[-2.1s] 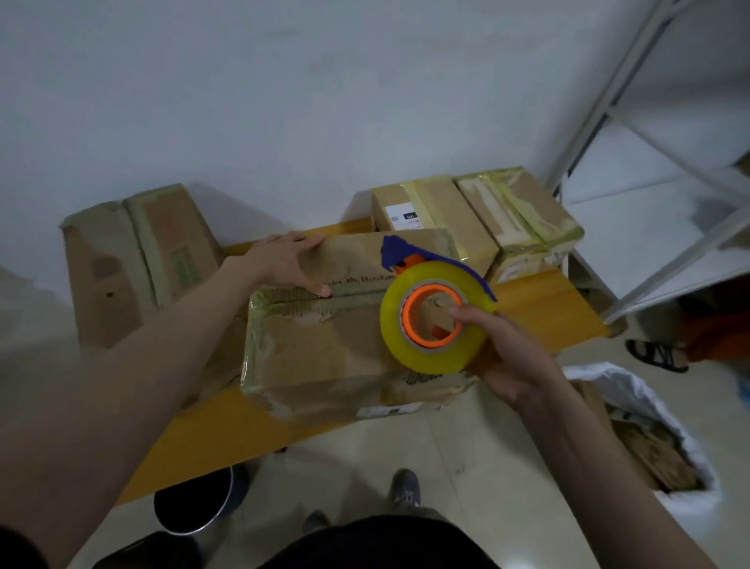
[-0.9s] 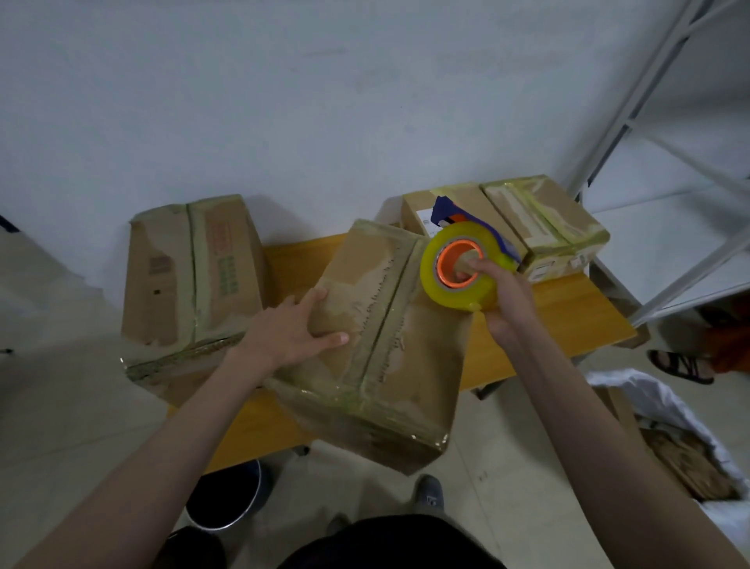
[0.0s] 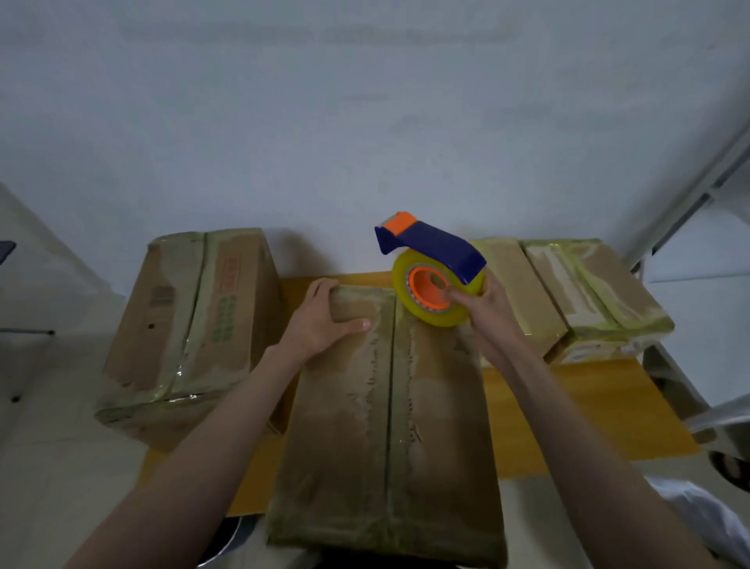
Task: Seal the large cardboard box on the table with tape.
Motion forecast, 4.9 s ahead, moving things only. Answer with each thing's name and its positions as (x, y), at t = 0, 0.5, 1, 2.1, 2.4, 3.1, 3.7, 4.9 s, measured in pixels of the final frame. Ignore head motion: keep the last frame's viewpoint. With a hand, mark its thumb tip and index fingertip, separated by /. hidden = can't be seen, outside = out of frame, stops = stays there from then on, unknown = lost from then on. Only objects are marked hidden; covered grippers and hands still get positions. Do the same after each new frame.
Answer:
blue and orange tape dispenser with yellow tape: (435, 270) (424, 267) (415, 268) (397, 258) (398, 257) (402, 256) (401, 256) (438, 264)
left hand: (369, 322)/(338, 282) (348, 288)/(336, 279) (346, 235)/(353, 247) (315, 272)/(297, 263) (321, 282)/(300, 273) (330, 279)/(305, 277) (361, 299)/(336, 271) (364, 305)/(334, 275)
right hand: (436, 293)/(450, 257) (428, 293)/(440, 250) (424, 294)/(434, 248) (415, 269)/(412, 226) (416, 266)/(414, 224) (415, 266)/(429, 229) (416, 272)/(432, 238) (448, 281)/(461, 259)

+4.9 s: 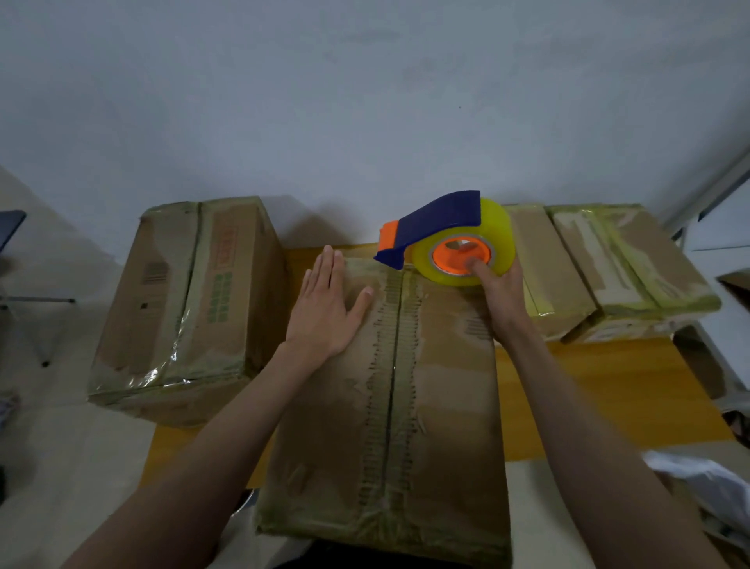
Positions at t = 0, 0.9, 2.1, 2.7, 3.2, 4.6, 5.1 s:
blue and orange tape dispenser with yellow tape: (452, 238) (458, 264) (482, 268) (535, 288) (531, 293) (575, 324) (557, 357)
large brown cardboard box: (393, 405) (354, 411) (355, 413) (358, 411) stops
left hand: (367, 286)/(335, 251) (375, 297)/(361, 254) (413, 308)/(404, 262) (414, 310)/(411, 266) (473, 326)/(448, 270) (495, 341)/(469, 276) (494, 340)/(469, 278)
right hand: (464, 258)/(480, 233) (479, 284)/(494, 260) (499, 289)/(520, 247) (556, 306)/(578, 266) (550, 310)/(564, 259) (584, 336)/(592, 282) (565, 362)/(557, 313)

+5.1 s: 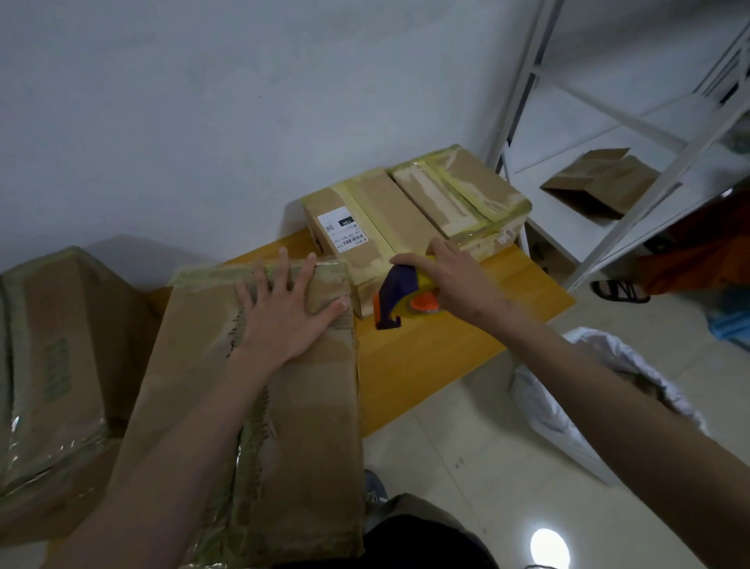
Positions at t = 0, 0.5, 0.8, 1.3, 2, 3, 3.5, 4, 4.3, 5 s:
blue and orange tape dispenser with yellow tape: (408, 291) (421, 288) (425, 301) (420, 277) (370, 277) (378, 284) (375, 283) (374, 284) (375, 285) (368, 279)
large brown cardboard box: (248, 411) (257, 407) (257, 407) (257, 407) (253, 401) (261, 398) (259, 398) (263, 402) (265, 401) (256, 391)
left hand: (346, 297)/(312, 251) (351, 284)/(353, 273) (360, 268)/(347, 264) (329, 267)/(334, 253) (279, 267)/(280, 256) (199, 263)/(186, 268) (291, 260)/(296, 247) (348, 246)/(317, 252) (331, 245)/(324, 254) (201, 262)/(190, 254)
right hand: (416, 293)/(394, 254) (437, 294)/(425, 244) (441, 310)/(431, 254) (439, 293)/(445, 230) (399, 289)/(386, 228) (409, 298)/(387, 240) (410, 296)/(386, 240) (410, 298)/(386, 238) (412, 298)/(389, 239) (404, 287)/(377, 237)

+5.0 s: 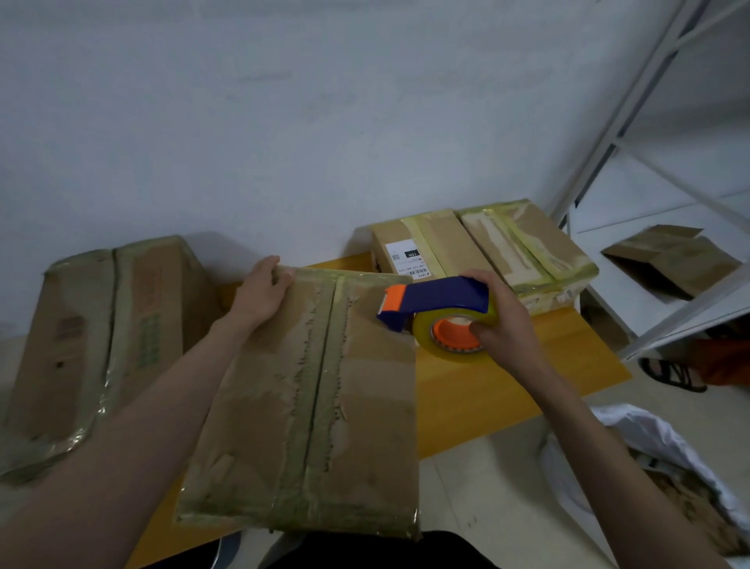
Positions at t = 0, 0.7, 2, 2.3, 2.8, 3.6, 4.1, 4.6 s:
blue and orange tape dispenser with yellow tape: (444, 314) (446, 318) (424, 307) (418, 318) (425, 312) (401, 225) (408, 225) (309, 233)
large brown cardboard box: (314, 399) (318, 397) (330, 355) (329, 356) (333, 343) (344, 274) (341, 276) (346, 263)
left hand: (291, 269)/(278, 260) (337, 299)/(341, 273) (340, 356)/(323, 310) (308, 397)/(300, 342) (322, 422)/(291, 344) (351, 298)/(314, 252) (350, 297)/(316, 251) (247, 289)/(230, 266)
right hand: (477, 329)/(461, 277) (476, 332)/(465, 281) (442, 324)/(457, 267) (437, 336)/(449, 275) (442, 330)/(459, 272) (410, 243)/(434, 199) (410, 247)/(442, 217) (303, 261)/(338, 230)

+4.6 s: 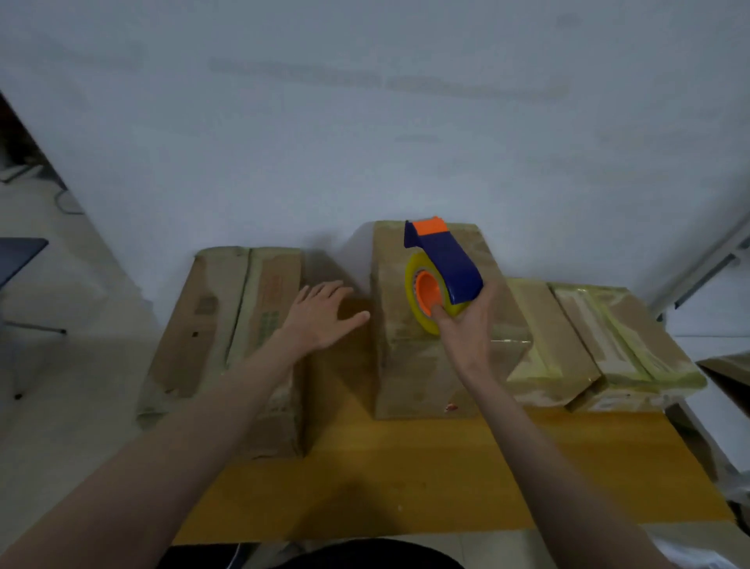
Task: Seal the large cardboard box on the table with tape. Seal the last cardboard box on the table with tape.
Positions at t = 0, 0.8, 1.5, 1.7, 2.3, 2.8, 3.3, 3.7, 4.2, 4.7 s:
blue and orange tape dispenser with yellow tape: (441, 276) (285, 304) (296, 340) (303, 329) (296, 342) (277, 346) (254, 352) (237, 350) (251, 366) (258, 374)
cardboard box with red and green print: (229, 346) (253, 356) (268, 379) (272, 398) (288, 440) stops
left hand: (368, 310)/(351, 286) (209, 337)/(201, 326) (223, 331)/(220, 287) (216, 347)/(206, 308) (222, 361)/(213, 342) (212, 317)/(224, 324) (206, 315)/(214, 321) (204, 320)/(203, 325) (204, 329)/(204, 339) (218, 343)/(215, 353)
right hand: (430, 298)/(466, 279) (279, 331)/(306, 306) (301, 367)/(323, 341) (305, 356)/(327, 330) (300, 370)/(325, 340) (285, 373)/(304, 344) (263, 379)/(282, 342) (246, 372)/(271, 331) (253, 383)/(280, 345) (264, 396)/(280, 353)

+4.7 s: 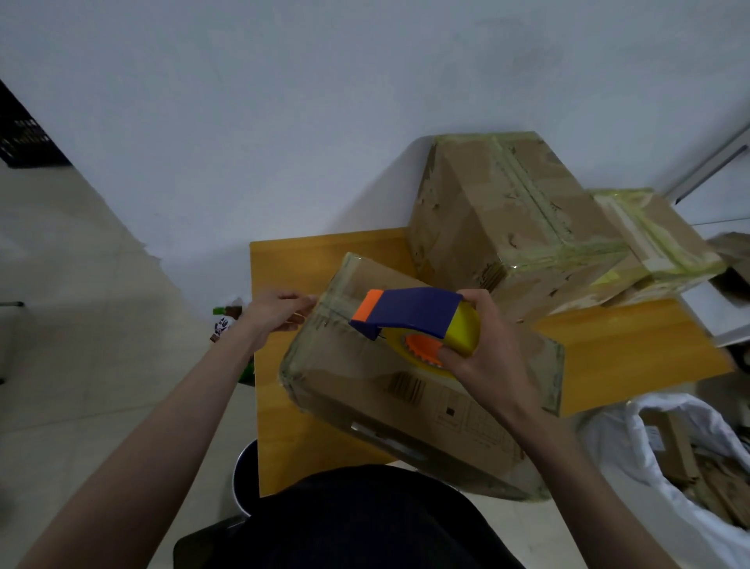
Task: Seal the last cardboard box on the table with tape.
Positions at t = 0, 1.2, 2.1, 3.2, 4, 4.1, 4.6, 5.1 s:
blue and orange tape dispenser with yellow tape: (422, 325) (419, 328) (404, 295) (451, 306) (441, 311) (436, 307) (420, 300) (463, 340)
cardboard box with red and green print: (420, 381) (425, 381) (411, 346) (413, 340) (411, 342) (410, 340) (388, 330) (384, 325)
left hand: (317, 296)/(315, 307) (336, 286)/(320, 317) (329, 247)/(319, 262) (355, 301)/(347, 260) (376, 307)/(371, 274) (361, 293)/(358, 265) (347, 264)/(355, 240) (346, 266)/(355, 239)
right hand: (430, 346)/(451, 300) (425, 349)/(446, 303) (401, 314)/(427, 271) (443, 322)/(463, 279) (431, 321)/(452, 280) (426, 318)/(450, 279) (414, 317)/(440, 270) (459, 355)/(471, 304)

